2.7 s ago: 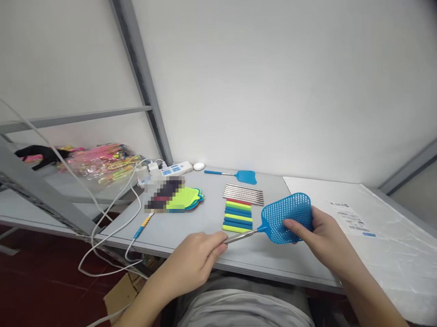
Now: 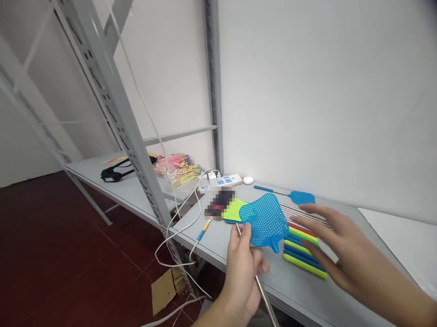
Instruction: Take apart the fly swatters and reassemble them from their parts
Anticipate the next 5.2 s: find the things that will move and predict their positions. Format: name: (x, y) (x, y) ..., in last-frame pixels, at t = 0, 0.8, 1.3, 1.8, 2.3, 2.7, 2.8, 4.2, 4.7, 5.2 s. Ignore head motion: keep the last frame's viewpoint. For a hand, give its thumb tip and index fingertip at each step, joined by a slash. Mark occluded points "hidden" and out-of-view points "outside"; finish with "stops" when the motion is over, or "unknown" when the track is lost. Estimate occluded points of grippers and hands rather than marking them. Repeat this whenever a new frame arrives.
blue mesh swatter head: (264, 221) (240, 210) (241, 210) (244, 210) (241, 210) (238, 207) stops
telescopic metal rod: (259, 283) (229, 258) (233, 226) (245, 229) (241, 228) (275, 226) (296, 228) (310, 202) (309, 200) (305, 195)
left hand: (253, 222)/(252, 229) (226, 219)/(228, 224) (236, 229)/(234, 216) (248, 235)/(244, 220) (249, 225)/(252, 228) (252, 195)/(263, 210) (270, 197)/(280, 212) (300, 198)/(308, 200) (298, 199)/(305, 194) (312, 216)/(312, 209)
right hand: (308, 240)/(289, 222) (249, 210)/(239, 209) (245, 226)/(238, 214) (251, 225)/(244, 213) (250, 225)/(246, 209) (286, 246)/(288, 260) (305, 246)/(308, 260) (329, 205)/(324, 207) (329, 207)/(322, 210) (327, 206)/(319, 207)

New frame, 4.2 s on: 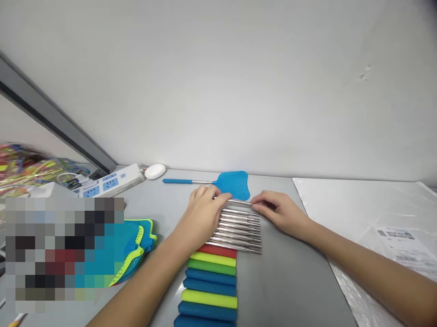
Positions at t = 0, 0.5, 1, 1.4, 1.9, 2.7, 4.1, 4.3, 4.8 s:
telescopic metal rod: (236, 202) (228, 209) (222, 204) stops
blue mesh swatter head: (234, 184) (234, 184) (234, 184) (227, 183) (252, 174) (285, 183) (290, 187) (291, 186) (294, 187)
telescopic metal rod: (201, 182) (201, 182) (201, 182) (202, 184) (212, 178) (247, 184) (248, 184) (249, 183) (252, 182)
blue handle grip: (178, 181) (178, 181) (178, 181) (178, 183) (194, 179) (229, 184) (228, 182) (229, 181) (232, 180)
left hand: (219, 203)/(233, 199) (198, 230)/(212, 215) (208, 283)/(218, 248) outside/(257, 303) outside/(255, 287) (258, 326)/(257, 235) (246, 313)/(245, 245) (244, 313)/(244, 244) (243, 317)/(241, 244)
right hand: (255, 207)/(250, 208) (255, 211)/(249, 214) (252, 213)/(244, 210) (210, 192)/(209, 188) (208, 184)/(211, 180) (251, 188)/(246, 190) (252, 186)/(248, 186) (253, 185)/(249, 186) (256, 183)/(254, 185)

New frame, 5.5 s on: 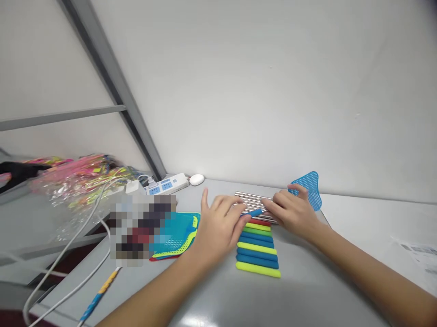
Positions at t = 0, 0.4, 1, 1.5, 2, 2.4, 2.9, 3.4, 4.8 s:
blue mesh swatter head: (307, 190) (318, 210) (314, 198) (325, 212) outside outside outside outside (365, 207)
telescopic metal rod: (268, 210) hidden hidden hidden hidden hidden outside (390, 226) (333, 230)
blue handle grip: (253, 213) (253, 216) (250, 229) (257, 229) outside outside outside (265, 297) (261, 276)
left hand: (247, 215)/(249, 210) (247, 222)/(243, 221) (252, 232)/(243, 244) (251, 235)/(247, 238) outside outside outside (265, 311)/outside (253, 251)/(257, 231)
right hand: (270, 206)/(268, 205) (269, 220)/(264, 226) (267, 222)/(260, 226) (276, 229)/(272, 241) outside outside outside (410, 243)/(409, 236) (339, 224)/(330, 220)

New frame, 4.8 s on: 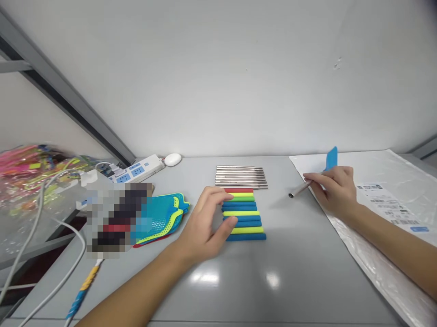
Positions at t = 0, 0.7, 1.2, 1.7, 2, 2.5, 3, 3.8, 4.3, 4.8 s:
blue mesh swatter head: (332, 160) (298, 233) (300, 225) (339, 222) (321, 226) (357, 305) (276, 254) (220, 204) (133, 211) (150, 225)
telescopic metal rod: (305, 185) (370, 154) (309, 146) (307, 147) (368, 134) (270, 204) (338, 181) (343, 189) (324, 191) (310, 185)
left hand: (233, 219)/(236, 200) (225, 205)/(226, 185) (220, 194)/(223, 185) (219, 191)/(224, 186) (218, 190)/(225, 189) (229, 213)/(235, 206) (267, 287)/(255, 215) (216, 198)/(204, 187) (113, 198)/(115, 183) (145, 220)/(140, 210)
right hand: (309, 179)/(303, 177) (319, 179)/(322, 194) (292, 181)/(305, 192) (308, 165)/(302, 177) (332, 174)/(334, 188) (281, 217)/(297, 239) (295, 198)/(301, 203) (291, 198)/(303, 201) (287, 199)/(300, 212) (283, 207)/(297, 224)

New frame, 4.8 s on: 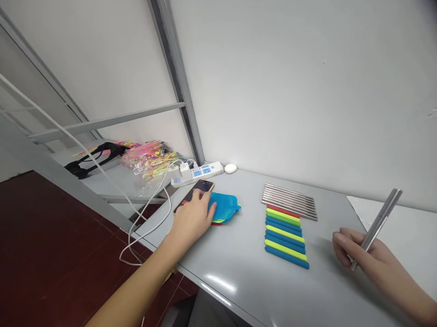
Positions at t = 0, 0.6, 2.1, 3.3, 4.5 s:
blue mesh swatter head: (220, 206) (205, 207) (185, 212) (239, 206) (235, 199)
telescopic metal rod: (376, 227) (356, 226) (317, 236) (315, 238) (332, 242)
stack of colored swatter heads: (223, 215) (223, 215) (223, 215) (243, 215) (249, 201)
left hand: (214, 203)/(210, 195) (301, 241)/(309, 227) (173, 225)/(184, 221) (245, 195)/(247, 197) (276, 238)/(265, 235)
right hand: (336, 239)/(351, 265) (336, 238)/(349, 269) (317, 258)/(332, 272) (315, 255)/(331, 272) (328, 236)/(338, 256)

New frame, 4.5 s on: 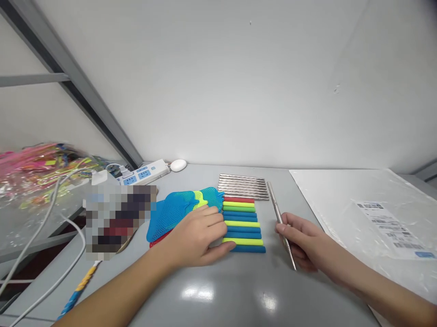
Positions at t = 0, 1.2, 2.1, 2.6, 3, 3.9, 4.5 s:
telescopic metal rod: (281, 225) (263, 234) (263, 237) (261, 238) stops
left hand: (230, 242)/(219, 242) (235, 269)/(212, 253) (233, 265)/(213, 247) (230, 254)/(214, 244) (232, 259)/(215, 246) (233, 231)/(217, 210) (237, 216)/(222, 200)
right hand: (277, 222)/(287, 237) (273, 246)/(265, 222) (271, 249)/(257, 231) (269, 253)/(256, 220) (268, 251)/(257, 220) (267, 249)/(257, 221) (267, 248)/(256, 221)

